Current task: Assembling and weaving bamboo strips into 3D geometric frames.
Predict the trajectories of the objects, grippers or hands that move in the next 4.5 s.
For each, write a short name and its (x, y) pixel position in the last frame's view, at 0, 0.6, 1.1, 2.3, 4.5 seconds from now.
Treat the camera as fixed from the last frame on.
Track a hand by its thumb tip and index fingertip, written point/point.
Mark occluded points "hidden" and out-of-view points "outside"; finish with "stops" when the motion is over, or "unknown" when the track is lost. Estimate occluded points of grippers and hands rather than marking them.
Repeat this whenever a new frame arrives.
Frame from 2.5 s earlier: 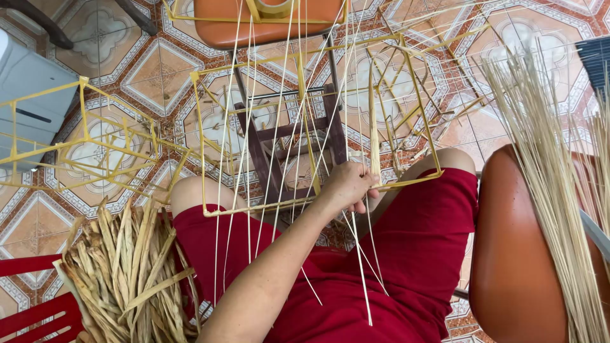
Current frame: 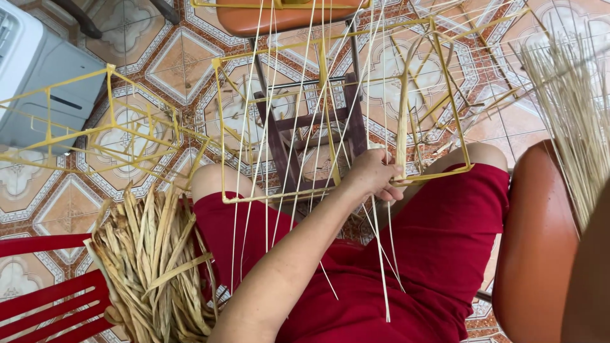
thin bamboo strip: hidden (412, 122) (410, 144) (408, 162) (404, 151)
left hand: (400, 167)/(395, 170) (398, 166)/(396, 166) (402, 167)/(400, 165) (401, 167)/(394, 165) (412, 179)/(403, 168)

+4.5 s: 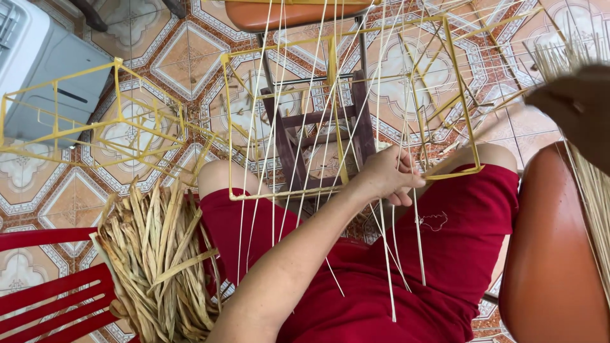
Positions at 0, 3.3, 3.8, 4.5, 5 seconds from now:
thin bamboo strip: hidden hidden hidden (477, 61) (429, 136)
left hand: (418, 181)/(408, 169) (419, 169)/(415, 175) (423, 171)/(417, 176) (415, 170)/(417, 170) (420, 168)/(421, 171)

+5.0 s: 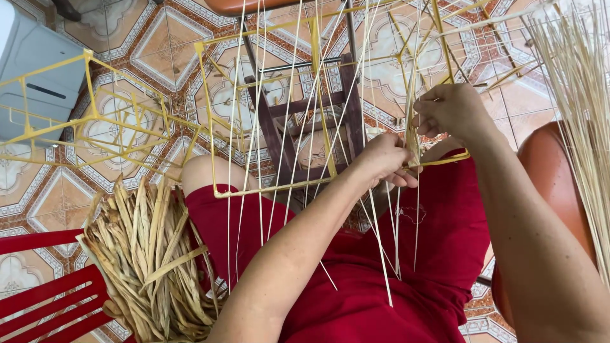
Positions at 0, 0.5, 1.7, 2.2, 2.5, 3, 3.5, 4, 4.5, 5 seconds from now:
flat tan binding strip: (413, 71) (415, 71) (454, 133) (467, 194) (480, 155) (505, 83) (485, 102) (479, 106) (483, 101) (457, 91)
thin bamboo strip: (419, 119) (414, 139) stops
left hand: (411, 153)/(412, 156) (412, 153)/(413, 157) (416, 151)/(416, 159) (412, 169)/(413, 157) (409, 175)/(409, 157) (426, 166)/(410, 159) (420, 162)/(410, 159) (423, 162)/(407, 159) (424, 160)/(411, 157) (428, 163)/(408, 162)
right hand: (418, 104)/(419, 107) (416, 115)/(414, 117) (450, 181)/(449, 188) (483, 201)/(476, 212) unknown

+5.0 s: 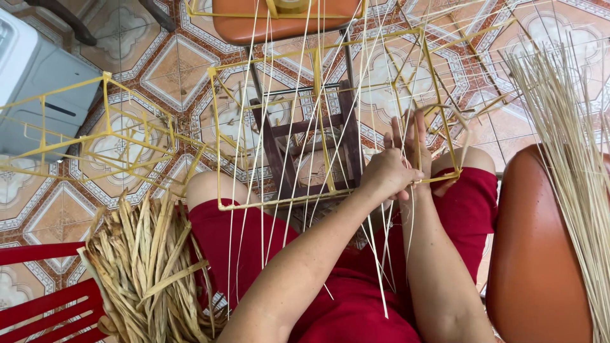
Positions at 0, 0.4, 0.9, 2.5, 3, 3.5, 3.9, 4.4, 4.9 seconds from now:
flat tan binding strip: (448, 110) (435, 148) (434, 188) (452, 94) (450, 89) (448, 87) (447, 87) (449, 84) (443, 89)
thin bamboo strip: hidden hidden hidden hidden hidden (522, 184) (514, 213) (493, 180) (468, 141)
left hand: (423, 176)/(404, 174) (414, 176)/(403, 180) (408, 163)/(406, 169) (421, 173)/(417, 181) (421, 171)/(416, 177) (418, 169)/(414, 173) (416, 168)/(413, 171) (419, 165)/(414, 169) (418, 165)/(416, 166)
right hand: (409, 138)/(422, 112) (410, 174)/(405, 170) (438, 191)/(438, 186) (595, 235)/(597, 240) unknown

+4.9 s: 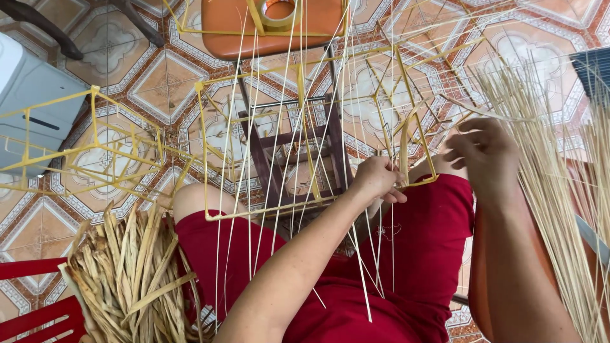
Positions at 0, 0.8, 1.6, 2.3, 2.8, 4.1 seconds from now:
flat tan binding strip: (421, 103) (423, 102) (421, 102) (421, 102) (421, 101) (439, 160)
thin bamboo strip: (446, 152) (409, 141) (412, 162) (411, 171) (408, 181) (407, 172)
left hand: (401, 175)/(399, 177) (400, 175)/(401, 177) (401, 178)/(404, 176) (402, 178)/(403, 178) (403, 175)/(405, 182) (413, 180)/(408, 170)
right hand: (454, 141)/(457, 135) (413, 133)/(411, 134) (417, 171)/(413, 167) (422, 170)/(419, 170) (410, 198)/(410, 170) (443, 213)/(446, 208)

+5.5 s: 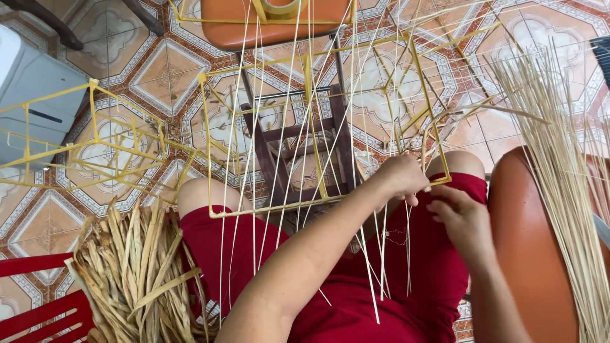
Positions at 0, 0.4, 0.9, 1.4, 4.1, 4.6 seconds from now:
yellow rectangular wire frame: (315, 126) (313, 129) (314, 128) (311, 129) (299, 140) (302, 137)
flat tan binding strip: (462, 111) (458, 115) (459, 144) (480, 177) (441, 94) (444, 96)
thin bamboo strip: (404, 157) (403, 159) (402, 159) (400, 158) (388, 177) (391, 177)
thin bamboo strip: (413, 162) (412, 163) (417, 165) (414, 163) (400, 168) (403, 168)
left hand: (424, 185)/(416, 194) (421, 181)/(422, 186) (414, 173)/(420, 177) (412, 178)/(417, 174) (411, 175)/(407, 179) (415, 176)/(410, 180)
right hand: (435, 202)/(431, 188) (422, 200)/(424, 172) (463, 216)/(468, 210) (517, 181)/(512, 176) unknown

